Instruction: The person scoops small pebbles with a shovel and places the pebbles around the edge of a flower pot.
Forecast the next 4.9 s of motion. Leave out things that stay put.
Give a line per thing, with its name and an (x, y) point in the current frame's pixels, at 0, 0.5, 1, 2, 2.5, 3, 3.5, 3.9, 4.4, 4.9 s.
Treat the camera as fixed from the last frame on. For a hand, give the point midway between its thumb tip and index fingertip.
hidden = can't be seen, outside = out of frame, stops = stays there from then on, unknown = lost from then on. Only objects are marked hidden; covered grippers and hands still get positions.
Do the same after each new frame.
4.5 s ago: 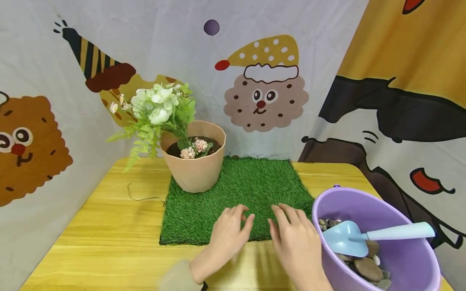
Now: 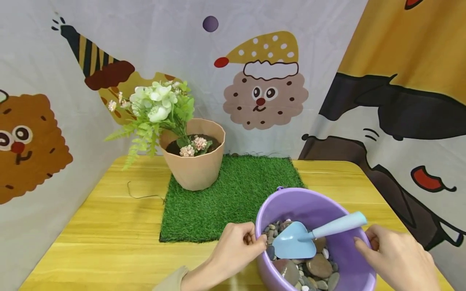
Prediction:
purple plastic bucket: (315, 244) (301, 245) (287, 245) (269, 245) stops
left hand: (263, 246) (249, 248) (234, 250) (215, 251) (214, 249) (184, 187) (171, 156) stops
right hand: (367, 245) (355, 246) (339, 243) (321, 242) (321, 233) (296, 165) (249, 138) (226, 137) (224, 145) (232, 144)

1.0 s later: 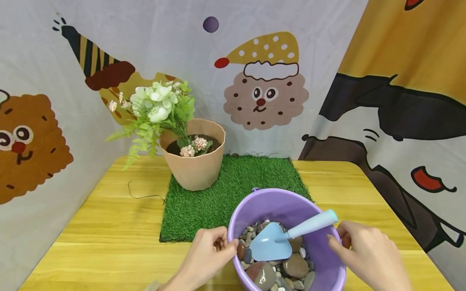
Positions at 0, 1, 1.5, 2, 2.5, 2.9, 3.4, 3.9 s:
purple plastic bucket: (287, 245) (269, 245) stops
left hand: (235, 250) (215, 251) (214, 250) (184, 187) (172, 157) stops
right hand: (339, 243) (321, 242) (321, 234) (296, 166) (249, 138) (226, 137) (225, 145) (232, 144)

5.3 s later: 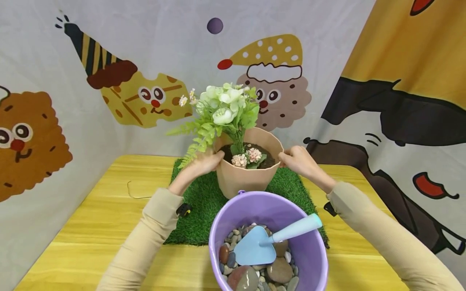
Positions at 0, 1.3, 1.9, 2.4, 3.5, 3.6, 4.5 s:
light blue shovel: (270, 240) (270, 240) (270, 241) (270, 242) (285, 246) (285, 246) (277, 255)
left hand: (220, 158) (230, 192) (232, 208) stops
right hand: (283, 161) (281, 185) (287, 238) (287, 239) (301, 240) (301, 240) (293, 251)

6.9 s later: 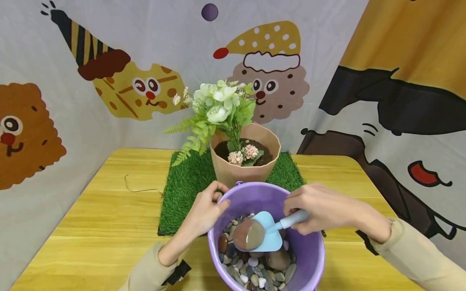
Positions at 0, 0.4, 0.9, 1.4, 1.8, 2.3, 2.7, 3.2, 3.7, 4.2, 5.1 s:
light blue shovel: (277, 226) (284, 215) (292, 193) (294, 171) (290, 154) (283, 142) (278, 140) (273, 141) (269, 141) (267, 142) (269, 145)
large reddish-gray stone: (248, 234) (256, 220) (265, 192) (268, 167) (266, 149) (261, 135) (258, 135) (255, 137) (253, 138) (254, 140) (249, 142)
right hand: (297, 223) (304, 213) (311, 194) (312, 174) (305, 158) (295, 145) (289, 142) (282, 144) (279, 144) stops

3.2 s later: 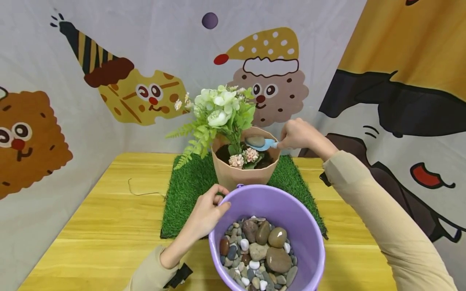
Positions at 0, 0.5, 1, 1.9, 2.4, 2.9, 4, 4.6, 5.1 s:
light blue shovel: (273, 144) (269, 144) (267, 145) (269, 148) (270, 149) (273, 147) (291, 156) (295, 190) (288, 213)
right hand: (282, 147) (279, 147) (277, 146) (278, 149) (279, 150) (286, 148) (308, 161) (316, 192) (310, 212)

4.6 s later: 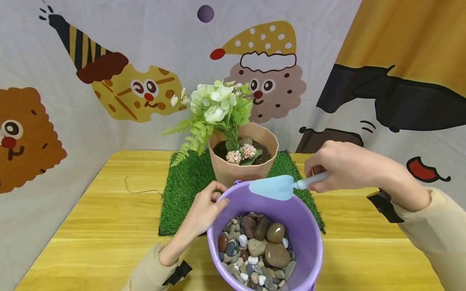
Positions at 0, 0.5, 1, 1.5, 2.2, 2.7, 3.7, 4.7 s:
light blue shovel: (293, 186) (286, 209) (286, 217) (287, 216) (273, 227) (258, 228) (257, 242) (259, 230)
small dark gray pebble: hidden hidden hidden hidden hidden hidden (228, 262) (219, 241)
right hand: (314, 187) (308, 207) (307, 214) (305, 214) (286, 226) (275, 225) (276, 239) (277, 226)

